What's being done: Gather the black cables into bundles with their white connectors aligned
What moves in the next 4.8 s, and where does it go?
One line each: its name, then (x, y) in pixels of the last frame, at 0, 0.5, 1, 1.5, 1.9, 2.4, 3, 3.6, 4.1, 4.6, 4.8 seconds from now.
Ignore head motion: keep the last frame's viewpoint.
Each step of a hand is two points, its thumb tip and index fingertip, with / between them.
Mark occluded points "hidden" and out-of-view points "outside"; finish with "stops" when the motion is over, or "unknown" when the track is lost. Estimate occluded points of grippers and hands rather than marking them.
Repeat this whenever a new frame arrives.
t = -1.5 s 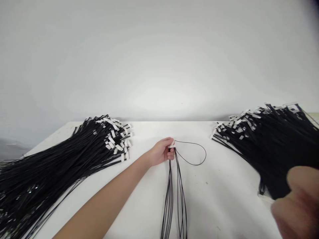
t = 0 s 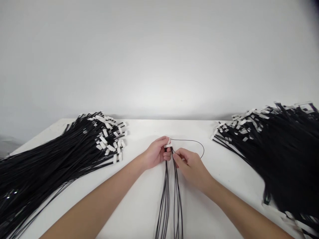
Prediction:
right hand: (176, 155)/(178, 163) (177, 149)/(180, 158) (239, 121)/(235, 119) (218, 126)/(216, 127) (187, 146)/(188, 152) (187, 147)/(187, 152) (188, 148)/(186, 149) (186, 148)/(184, 149) (186, 148)/(184, 149) (185, 148)/(182, 148) (185, 154)/(183, 153)

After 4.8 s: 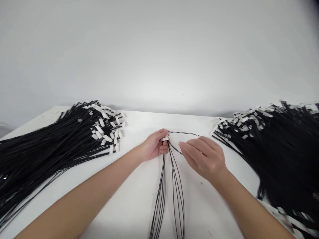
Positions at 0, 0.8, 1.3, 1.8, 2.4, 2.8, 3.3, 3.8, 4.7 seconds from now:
left hand: (170, 132)/(167, 136) (169, 131)/(167, 135) (170, 132)/(167, 136) (171, 132)/(168, 136) (170, 133)/(168, 136) (170, 132)/(169, 136) (169, 131)/(168, 135) (170, 131)/(170, 134) (175, 137)/(171, 141)
right hand: (184, 148)/(181, 147) (176, 152)/(173, 154) (175, 151)/(172, 154) (177, 146)/(178, 150) (248, 113)/(237, 116) (212, 125)/(209, 123) (189, 140)/(187, 143) (188, 140)/(186, 144) (184, 143)/(182, 143)

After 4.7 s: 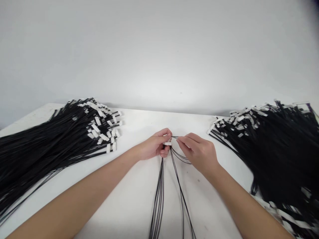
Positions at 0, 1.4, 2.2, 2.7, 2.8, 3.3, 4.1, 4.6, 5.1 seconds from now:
left hand: (173, 136)/(169, 139) (167, 131)/(166, 135) (168, 132)/(166, 135) (167, 129)/(166, 133) (167, 129)/(166, 133) (168, 129)/(166, 133) (172, 133)/(170, 137) (172, 136)/(171, 139) (168, 131)/(167, 135)
right hand: (182, 141)/(180, 142) (180, 150)/(175, 156) (242, 110)/(234, 112) (189, 142)/(191, 146) (190, 142)/(192, 147) (190, 142)/(188, 146) (184, 141)/(183, 140) (182, 141)/(182, 140) (179, 147)/(178, 151)

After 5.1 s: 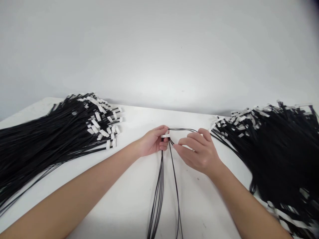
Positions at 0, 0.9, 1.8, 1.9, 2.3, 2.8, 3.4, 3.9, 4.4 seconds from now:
right hand: (180, 145)/(178, 149) (178, 150)/(174, 154) (189, 140)/(186, 135) (197, 132)/(196, 130) (264, 110)/(244, 113) (195, 131)/(185, 134) (187, 136)/(184, 139) (187, 136)/(183, 139) (184, 139)/(182, 138)

